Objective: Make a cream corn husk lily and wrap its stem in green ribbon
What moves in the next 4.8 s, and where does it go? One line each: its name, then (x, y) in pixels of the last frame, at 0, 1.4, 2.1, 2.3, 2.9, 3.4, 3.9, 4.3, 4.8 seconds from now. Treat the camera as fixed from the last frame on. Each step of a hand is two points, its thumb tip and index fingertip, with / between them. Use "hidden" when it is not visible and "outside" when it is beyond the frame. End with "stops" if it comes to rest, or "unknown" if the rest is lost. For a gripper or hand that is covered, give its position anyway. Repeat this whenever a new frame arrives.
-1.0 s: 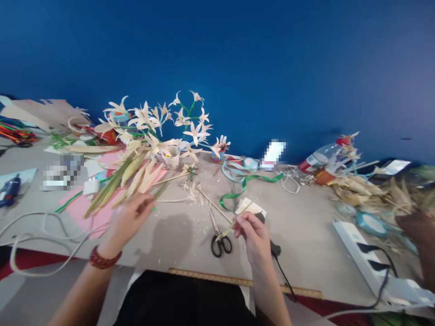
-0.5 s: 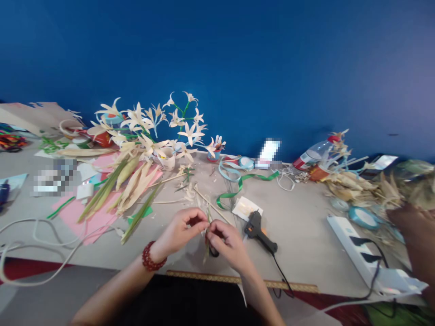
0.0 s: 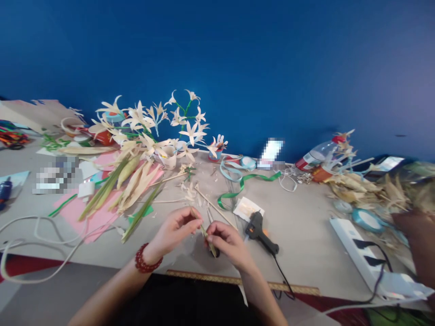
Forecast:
thin green corn husk strip: (207, 237) (194, 230) (197, 228) (196, 231) (204, 231) (203, 229) (203, 233) (205, 229) (206, 224)
left hand: (200, 219)/(199, 224) (200, 226)/(194, 241) (190, 228)/(180, 248) (190, 230)/(178, 250) (201, 230)/(201, 245) (197, 233)/(201, 229) (194, 235)/(202, 232) (195, 231)/(203, 229) (194, 223)/(203, 222)

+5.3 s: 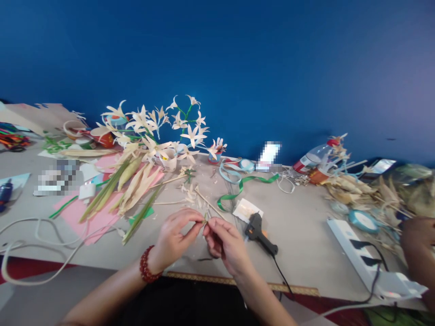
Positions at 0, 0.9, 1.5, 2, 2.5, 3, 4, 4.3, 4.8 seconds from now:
thin green corn husk strip: (205, 223) (206, 220) (208, 219) (207, 221) (204, 218) (203, 218) (198, 210) (204, 216) (203, 221)
left hand: (200, 224)/(205, 222) (200, 220)/(201, 221) (200, 217)/(200, 218) (198, 217)/(197, 219) (191, 211)/(191, 213) (188, 213)/(190, 214) (179, 217)/(182, 218) (190, 217)/(189, 221) (202, 227)/(198, 228)
right hand: (210, 219)/(206, 234) (211, 219)/(212, 227) (218, 219)/(218, 227) (216, 222)/(215, 230) (216, 226)/(217, 234) (214, 227)/(216, 234) unknown

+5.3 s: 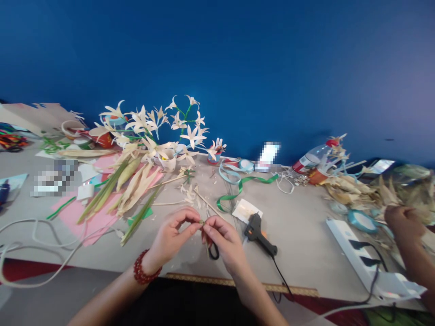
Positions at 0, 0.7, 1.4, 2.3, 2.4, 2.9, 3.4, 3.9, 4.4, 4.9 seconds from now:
right hand: (206, 224)/(207, 233) (206, 220)/(209, 233) (207, 221)/(210, 226) (207, 223)/(210, 229) (207, 223)/(210, 230) (207, 222)/(209, 229) (211, 226)/(211, 227) (211, 231)/(204, 226) (215, 227)/(211, 229) (218, 224)/(218, 225)

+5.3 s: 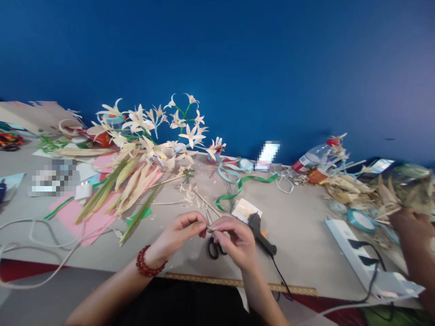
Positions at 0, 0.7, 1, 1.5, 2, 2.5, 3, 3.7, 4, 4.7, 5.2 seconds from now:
thin green corn husk strip: (207, 229) (193, 228) (192, 233) (194, 237) (194, 238) (203, 226) (189, 239) (189, 238) (203, 226) (199, 228) (198, 238)
left hand: (205, 224)/(207, 230) (202, 226)/(204, 229) (200, 230)/(206, 229) (200, 233)/(207, 234) (201, 231)/(206, 233) (197, 221)/(199, 227) (199, 233)/(203, 235) (195, 231)/(202, 230) (194, 228)/(200, 229) (187, 229)/(194, 228) (196, 235)/(193, 240)
right hand: (219, 232)/(216, 232) (213, 229)/(212, 232) (211, 227)/(213, 237) (210, 227)/(211, 238) (210, 226)/(212, 237) (205, 232)/(203, 226) (207, 226)/(208, 238) (208, 223)/(210, 234) (207, 228)/(207, 230) (207, 229)/(208, 236) (208, 237)/(206, 238)

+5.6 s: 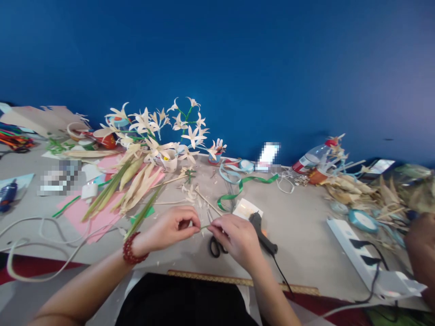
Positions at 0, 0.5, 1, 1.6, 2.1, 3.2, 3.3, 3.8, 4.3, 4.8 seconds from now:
left hand: (199, 229)/(199, 232) (199, 221)/(201, 222) (199, 220)/(200, 219) (201, 219)/(202, 219) (201, 220)/(204, 218) (204, 224)/(207, 224) (206, 224)/(207, 224) (203, 220)/(201, 222) stops

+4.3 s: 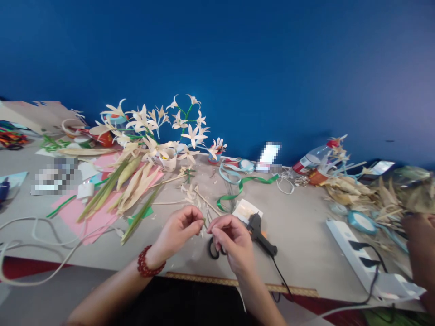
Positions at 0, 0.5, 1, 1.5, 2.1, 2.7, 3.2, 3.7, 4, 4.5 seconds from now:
thin green corn husk strip: (205, 225) (205, 226) (207, 226) (208, 229) (212, 237) (209, 236) (209, 239) (210, 240) (209, 241) (210, 234)
left hand: (204, 221)/(201, 223) (204, 221)/(202, 223) (205, 224)/(204, 226) (206, 229)/(207, 234) (207, 236)/(209, 241) (207, 238)/(205, 239) (210, 238)/(205, 238) (210, 240)/(205, 238) (210, 240)/(205, 238) (208, 235)/(206, 234)
right hand: (215, 229)/(217, 232) (207, 233)/(212, 238) (208, 230)/(213, 235) (210, 231)/(214, 227) (218, 220)/(221, 224) (217, 234)/(218, 225) (215, 236)/(212, 224) (216, 236)/(215, 225) (216, 237)/(216, 228) (219, 234)/(212, 230)

